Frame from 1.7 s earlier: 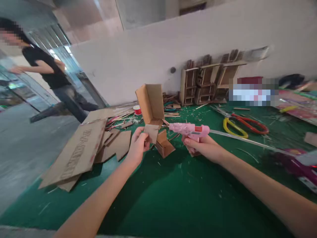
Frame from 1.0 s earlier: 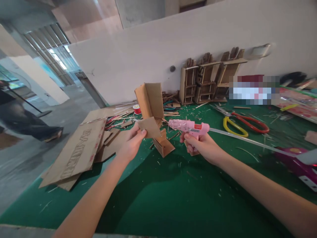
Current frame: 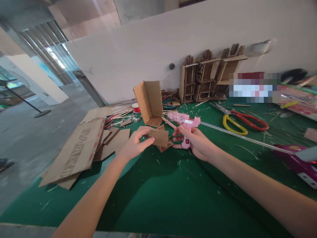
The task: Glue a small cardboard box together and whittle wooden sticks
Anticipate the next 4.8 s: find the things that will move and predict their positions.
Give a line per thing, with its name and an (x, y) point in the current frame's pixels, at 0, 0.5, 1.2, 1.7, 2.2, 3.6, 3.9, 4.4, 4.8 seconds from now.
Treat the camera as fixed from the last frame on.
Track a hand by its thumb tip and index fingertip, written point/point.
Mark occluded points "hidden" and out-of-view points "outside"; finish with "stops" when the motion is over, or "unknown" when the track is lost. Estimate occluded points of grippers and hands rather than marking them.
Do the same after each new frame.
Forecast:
pink hot glue gun: (186, 123) (183, 123) (188, 122) (192, 118) (201, 117) (191, 142) (193, 142) (191, 143) (189, 147)
small square cardboard piece: (159, 138) (161, 141) (162, 142) (162, 142) (158, 137) (150, 136) stops
left hand: (155, 138)/(156, 138) (156, 142)/(157, 143) (157, 143)/(158, 144) (157, 143)/(157, 145) (153, 137)/(151, 140) (146, 135)/(148, 136) stops
right hand: (179, 126)/(177, 132) (176, 127)/(175, 131) (179, 125)/(178, 130) (183, 122)/(181, 126) (192, 122)/(189, 129) (182, 148)/(185, 154) (182, 148)/(187, 156) (180, 149)/(180, 152) (179, 153)/(179, 154)

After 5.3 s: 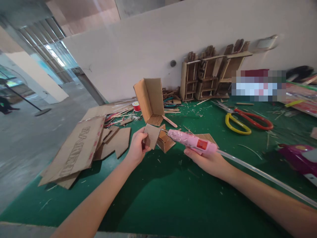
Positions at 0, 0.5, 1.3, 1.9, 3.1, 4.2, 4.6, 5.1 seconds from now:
pink hot glue gun: (195, 143) (192, 147) (188, 152) (186, 157) (195, 144) (189, 153) (186, 157) (199, 137)
small square cardboard piece: (152, 136) (151, 135) (150, 135) (151, 135) (152, 137) (151, 136) (151, 135) (155, 152)
left hand: (148, 135)/(150, 136) (149, 134)/(150, 135) (148, 133)/(149, 134) (149, 134)/(149, 134) (149, 135)/(151, 135) (149, 134)/(149, 134) (148, 134)/(150, 134) (151, 149)/(158, 148)
right hand: (184, 149)/(185, 152) (181, 153)/(180, 154) (179, 160)/(181, 161) (178, 166)/(188, 166) (183, 151)/(188, 155) (180, 161)/(183, 161) (178, 166)/(188, 165) (189, 144)/(186, 148)

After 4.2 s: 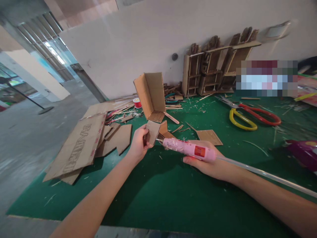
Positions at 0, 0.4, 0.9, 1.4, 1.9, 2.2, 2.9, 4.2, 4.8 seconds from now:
pink hot glue gun: (192, 150) (189, 154) (203, 133) (199, 136) (198, 137) (198, 138) (198, 137) (197, 139) (196, 141)
small square cardboard piece: (153, 132) (152, 132) (156, 149) (153, 149) (153, 149) (153, 149) (153, 149) (152, 148) (151, 146)
left hand: (150, 131)/(151, 131) (149, 131)/(151, 131) (152, 145)/(160, 145) (152, 144)/(161, 144) (152, 144)/(160, 144) (152, 144)/(161, 143) (153, 145)/(161, 145) (152, 144)/(158, 145) (151, 142)/(158, 141)
right hand: (182, 158)/(185, 158) (181, 163)/(191, 162) (192, 141)/(189, 145) (188, 144)/(189, 147) (188, 145)/(191, 151) (187, 147)/(187, 149) (187, 148)/(187, 150) (187, 149)/(186, 150) (188, 152)/(193, 158)

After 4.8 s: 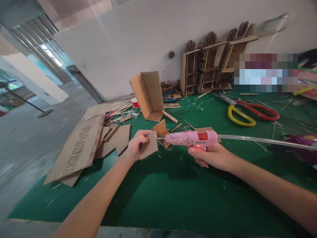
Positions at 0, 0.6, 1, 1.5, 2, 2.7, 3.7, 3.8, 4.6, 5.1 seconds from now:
pink hot glue gun: (194, 139) (194, 138) (193, 139) (193, 141) (193, 142) (194, 138) (205, 102) (205, 101) (209, 103) (209, 103)
small square cardboard piece: (149, 145) (148, 144) (149, 144) (148, 144) (147, 143) (147, 144) (146, 119) (146, 119) (150, 118) (157, 126)
left hand: (148, 141)/(156, 140) (148, 141)/(155, 140) (148, 140)/(158, 139) (147, 140)/(155, 139) (146, 139)/(152, 141) (147, 140)/(153, 141) (144, 122)/(147, 124) (145, 122)/(147, 126) (149, 124)/(146, 131) (161, 133)/(157, 132)
right hand: (186, 150)/(191, 156) (186, 149)/(187, 152) (185, 150)/(192, 157) (186, 153)/(200, 164) (185, 154)/(196, 163) (188, 148)/(195, 158) unknown

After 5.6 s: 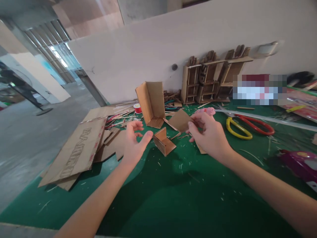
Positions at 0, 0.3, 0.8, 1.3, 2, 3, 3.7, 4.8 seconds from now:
small square cardboard piece: (180, 121) (176, 138) (174, 137) (173, 137) (171, 137) stops
left hand: (152, 131)/(143, 125) (166, 148)/(160, 132) (169, 149)/(164, 136) (169, 149)/(163, 136) (169, 149)/(163, 137) (169, 142)/(165, 132) (168, 141)/(168, 133) (174, 152)/(166, 131)
right hand: (187, 124)/(188, 123) (182, 138)/(180, 137) (178, 139)/(179, 140) (178, 139)/(177, 139) (177, 139)/(177, 140) (178, 137)/(177, 139) (178, 137)/(177, 138) (202, 153)/(198, 143)

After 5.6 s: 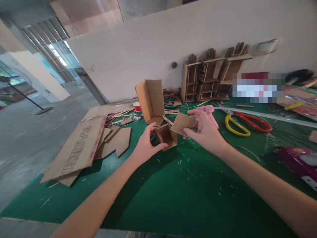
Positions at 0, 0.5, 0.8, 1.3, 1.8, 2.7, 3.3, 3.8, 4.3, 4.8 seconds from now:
small square cardboard piece: (183, 124) (175, 128) (179, 127) (174, 128) (169, 137) (169, 148) (168, 149) (168, 145) (173, 138) (173, 137)
small open cardboard box: (167, 138) (168, 140) (168, 138) (169, 141) (169, 145) (168, 142) (168, 142) (168, 141) (170, 145) (171, 146)
left hand: (167, 145)/(157, 124) (168, 146)/(160, 125) (167, 146)/(162, 128) (167, 145)/(164, 128) (163, 146)/(165, 136) (165, 152)/(164, 141) (166, 154)/(164, 141) (167, 157)/(167, 136) (169, 153)/(167, 129) (169, 149)/(168, 133)
right hand: (185, 129)/(186, 114) (179, 131)/(180, 121) (186, 126)/(180, 111) (182, 129)/(175, 115) (179, 134)/(168, 130) (175, 146)/(170, 144) (176, 145)/(169, 145) (177, 138)/(172, 136) (174, 127)/(171, 128) (177, 142)/(171, 131)

